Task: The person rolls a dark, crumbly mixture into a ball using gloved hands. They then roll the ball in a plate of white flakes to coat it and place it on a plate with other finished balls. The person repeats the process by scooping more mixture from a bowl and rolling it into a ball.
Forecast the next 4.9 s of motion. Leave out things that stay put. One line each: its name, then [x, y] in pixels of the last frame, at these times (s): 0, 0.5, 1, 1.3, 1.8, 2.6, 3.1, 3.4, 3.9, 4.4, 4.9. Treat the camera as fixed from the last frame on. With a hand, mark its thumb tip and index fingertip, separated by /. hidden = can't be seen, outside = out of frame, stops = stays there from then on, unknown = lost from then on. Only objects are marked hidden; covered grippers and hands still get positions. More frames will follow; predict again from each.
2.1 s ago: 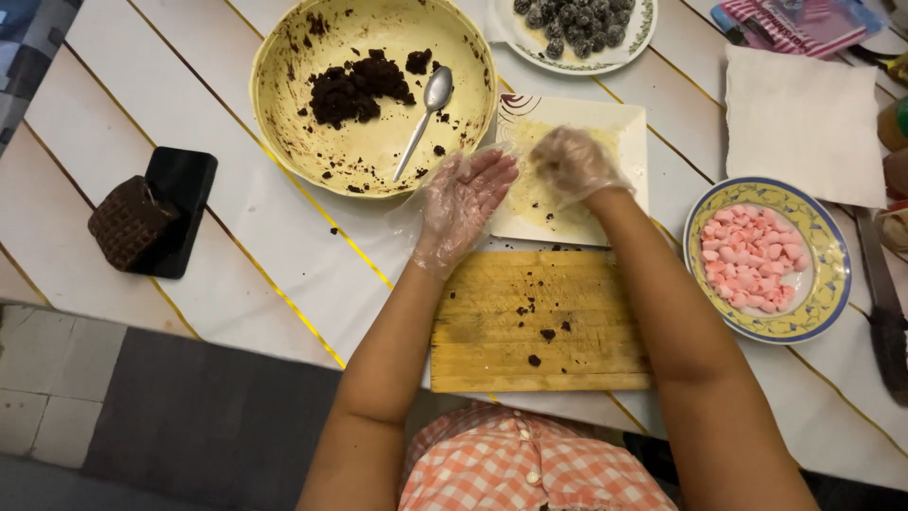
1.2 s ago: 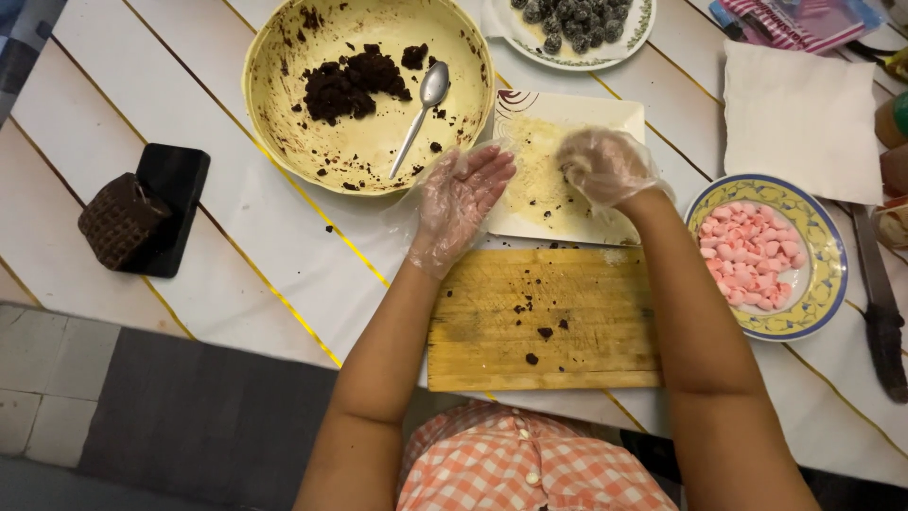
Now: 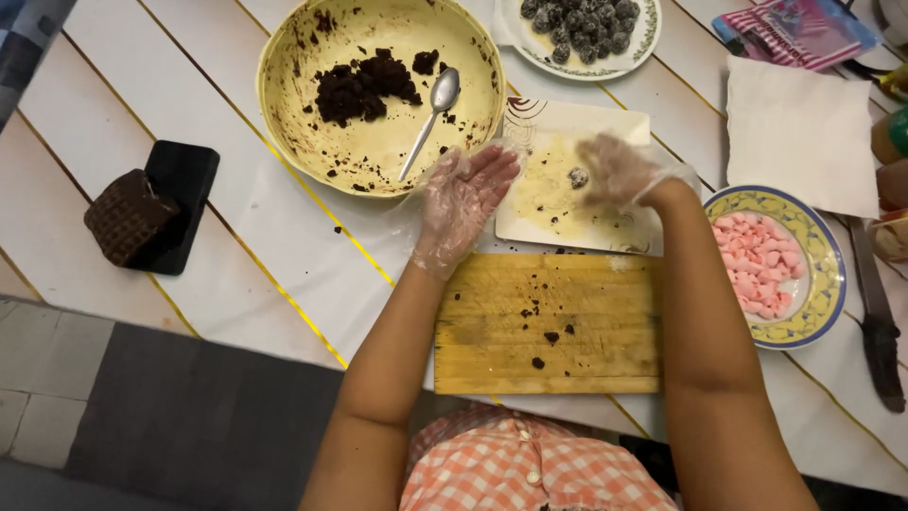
right hand: [575, 203]/[577, 143] [594, 177]/[579, 171] [547, 182]/[539, 150] [556, 169]/[547, 160] [588, 187]/[568, 158] [587, 175]/[581, 165] [566, 171]/[563, 157] [565, 177]/[564, 165] [583, 190]/[576, 165] [569, 168]/[559, 160] [584, 172]/[572, 169]

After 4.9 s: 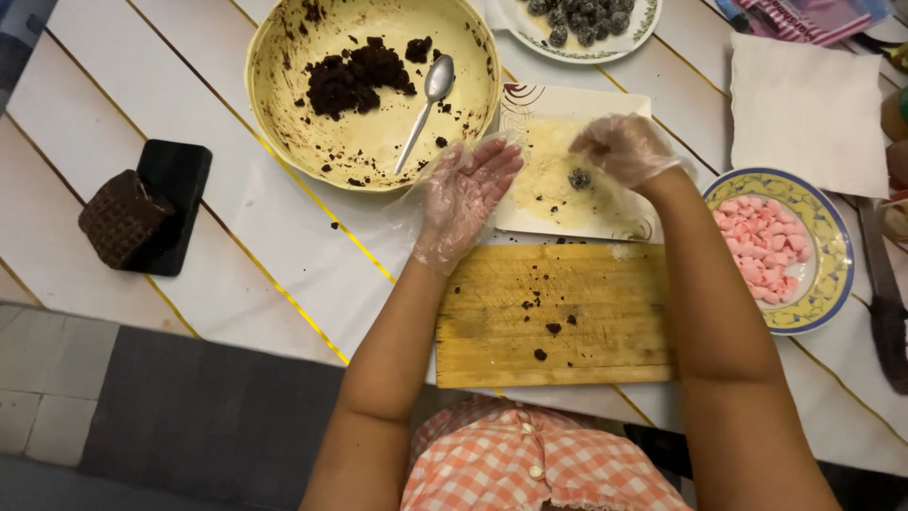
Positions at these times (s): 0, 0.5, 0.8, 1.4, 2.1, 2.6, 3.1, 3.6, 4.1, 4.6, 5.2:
flake-coated dark ball: [579, 179] [578, 172] [576, 163] [571, 170] [573, 169] [570, 169] [581, 160] [574, 161] [569, 172] stops
right hand: [582, 160]/[570, 158] [575, 183]/[570, 161] [560, 189]/[566, 163] [583, 172]/[573, 155] [571, 173]/[564, 159] [582, 179]/[579, 165] [566, 176]/[564, 158] [565, 186]/[564, 164] [580, 172]/[581, 157] [570, 169]/[569, 149] [574, 192]/[571, 165]

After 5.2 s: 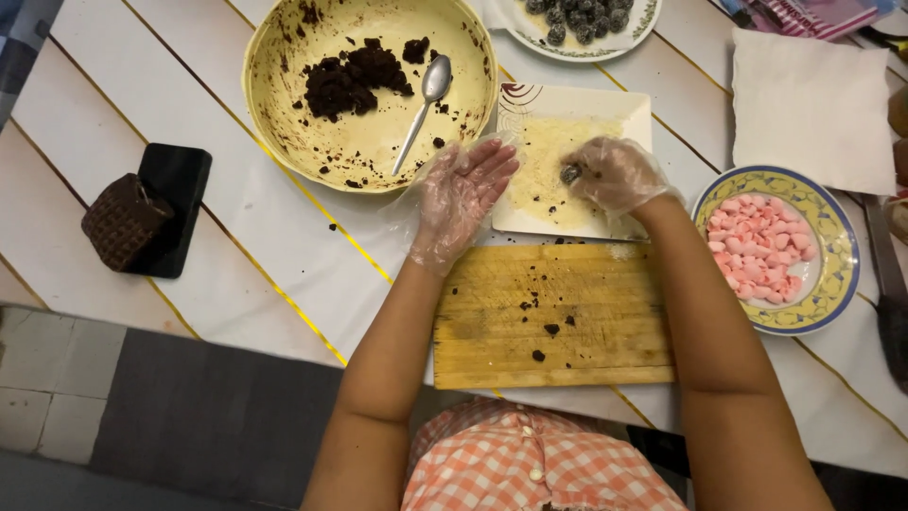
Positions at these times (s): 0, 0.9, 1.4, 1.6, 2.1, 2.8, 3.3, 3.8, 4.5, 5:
right hand: [572, 192]/[570, 165] [566, 173]/[556, 159] [581, 185]/[587, 167] [587, 171]/[585, 161] [567, 165]/[563, 152] [576, 166]/[576, 155] [562, 179]/[562, 154] [548, 176]/[542, 168] [567, 199]/[563, 179] [566, 175]/[564, 169]

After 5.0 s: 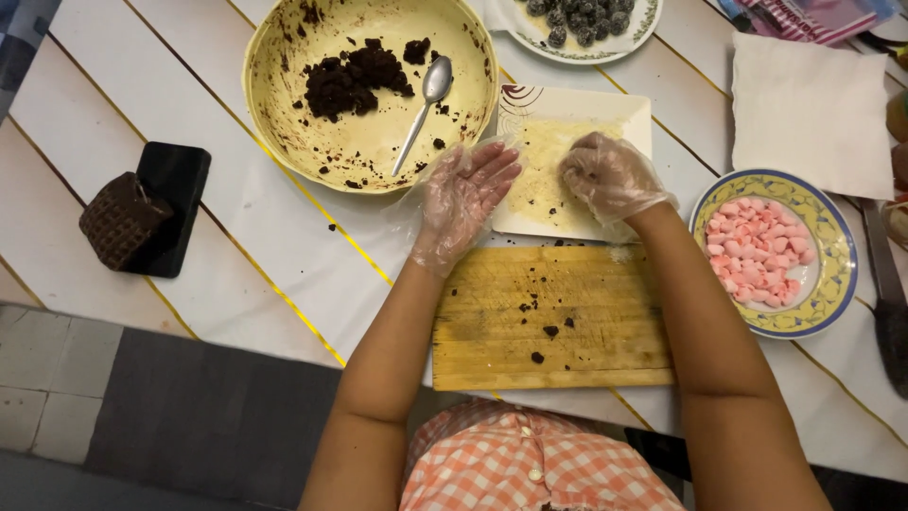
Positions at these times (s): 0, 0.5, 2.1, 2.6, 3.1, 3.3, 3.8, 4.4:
flake-coated dark ball: [576, 173] [584, 141] hidden hidden hidden hidden hidden hidden
metal spoon: [426, 106] [426, 106] [415, 121] [414, 32] [385, 44] [398, 47] [395, 66] [374, 52]
left hand: [459, 149]/[499, 146] [479, 158]/[518, 157] [448, 168]/[454, 158] [481, 153]/[514, 151] stops
right hand: [567, 177]/[565, 172] [568, 152]/[568, 143] [408, 119]/[438, 95] [454, 36]/[453, 40] [470, 10]/[475, 22] [438, 7]/[439, 26] [427, 49]/[431, 64] [393, 24]/[409, 44]

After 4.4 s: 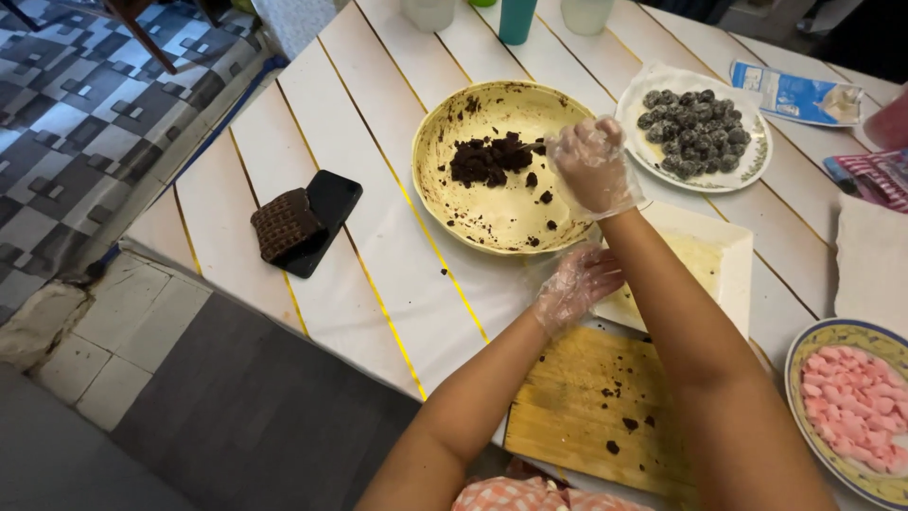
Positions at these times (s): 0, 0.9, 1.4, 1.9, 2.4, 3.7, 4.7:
metal spoon: [542, 146] [583, 162] [588, 185] [581, 186] [549, 173] [548, 173] [633, 198]
small lump of dark mixture: hidden [547, 168] [552, 192] [547, 192] [513, 175] [512, 170] [590, 189]
left hand: [593, 243]/[619, 249] [601, 245]/[628, 250] [600, 246]/[627, 249] [598, 243]/[626, 248] [599, 239]/[615, 250] [599, 231]/[600, 251] [595, 248]/[625, 247]
right hand: [558, 129]/[566, 146] [607, 143]/[609, 161] [612, 177]/[617, 151] [603, 158]/[600, 163] [561, 173]/[568, 174] [561, 181]/[571, 184] [650, 212]/[653, 200]

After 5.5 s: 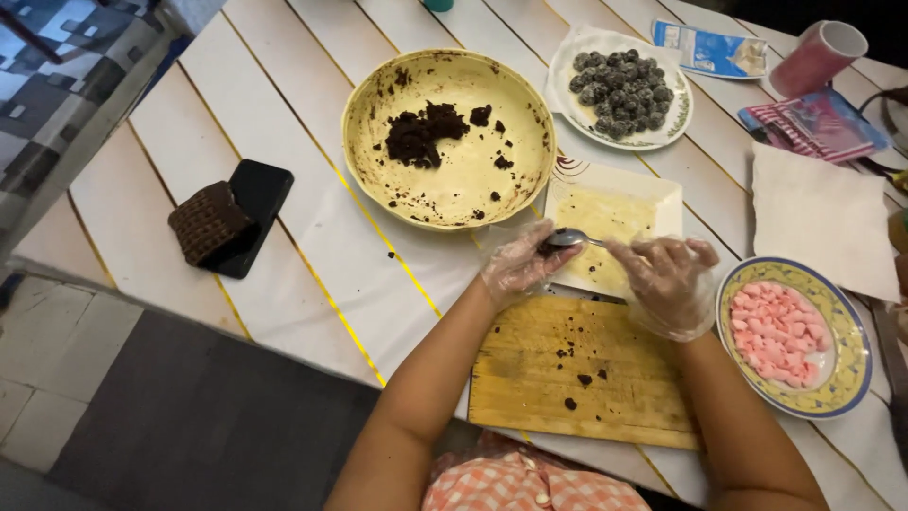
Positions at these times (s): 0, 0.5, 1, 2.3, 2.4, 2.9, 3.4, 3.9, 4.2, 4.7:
metal spoon: [592, 241] [589, 164] [524, 149] stops
small lump of dark mixture: [549, 246] [540, 239] [549, 242] [599, 295] [606, 291] [590, 284] [601, 293] [611, 301] [609, 301] [594, 283]
left hand: [549, 220]/[562, 230] [543, 208]/[544, 223] [543, 215]/[569, 223] [595, 249]/[640, 242] [588, 246]/[635, 236] [580, 233]/[625, 218] [600, 229]/[634, 226] [600, 254]/[632, 233] [594, 254]/[634, 233] [584, 238]/[617, 219]
right hand: [630, 244]/[607, 242] [613, 178]/[607, 172] [571, 174]/[567, 158] [609, 304]/[606, 284] [603, 304]/[599, 284] [589, 325]/[582, 297] [583, 319]/[584, 279] [614, 313]/[632, 280] [607, 294]/[627, 284] [596, 318]/[592, 287]

